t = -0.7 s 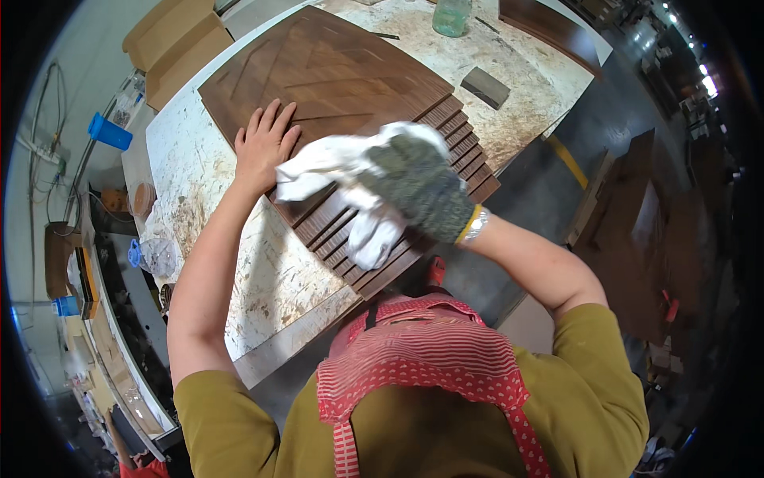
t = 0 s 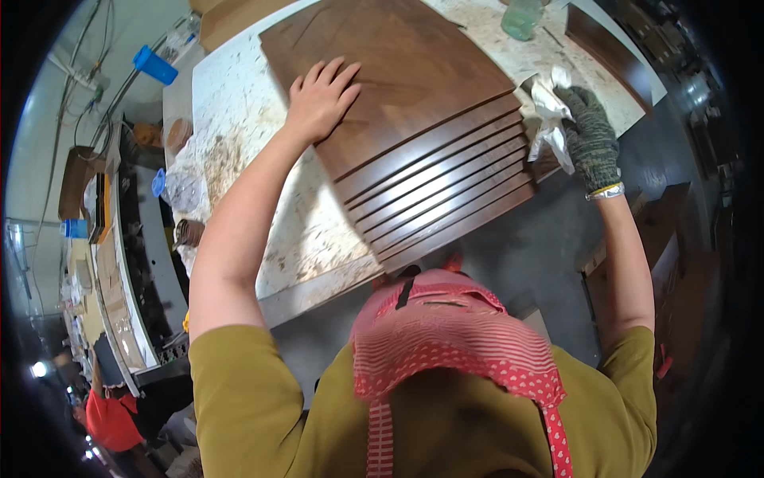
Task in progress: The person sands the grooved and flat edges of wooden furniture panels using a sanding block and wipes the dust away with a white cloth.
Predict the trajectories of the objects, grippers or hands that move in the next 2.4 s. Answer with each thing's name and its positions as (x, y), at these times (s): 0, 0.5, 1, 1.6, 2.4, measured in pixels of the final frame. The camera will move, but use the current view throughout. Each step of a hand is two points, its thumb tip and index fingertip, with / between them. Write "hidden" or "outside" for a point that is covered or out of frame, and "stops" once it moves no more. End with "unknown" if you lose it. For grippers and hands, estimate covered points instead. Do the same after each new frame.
white cloth: (548, 117) (329, 275) (366, 198) (446, 189) (386, 230)
right hand: (566, 120)/(557, 89) (350, 290)/(331, 266) (379, 237)/(374, 208) (438, 211)/(428, 177) (340, 292)/(324, 271)

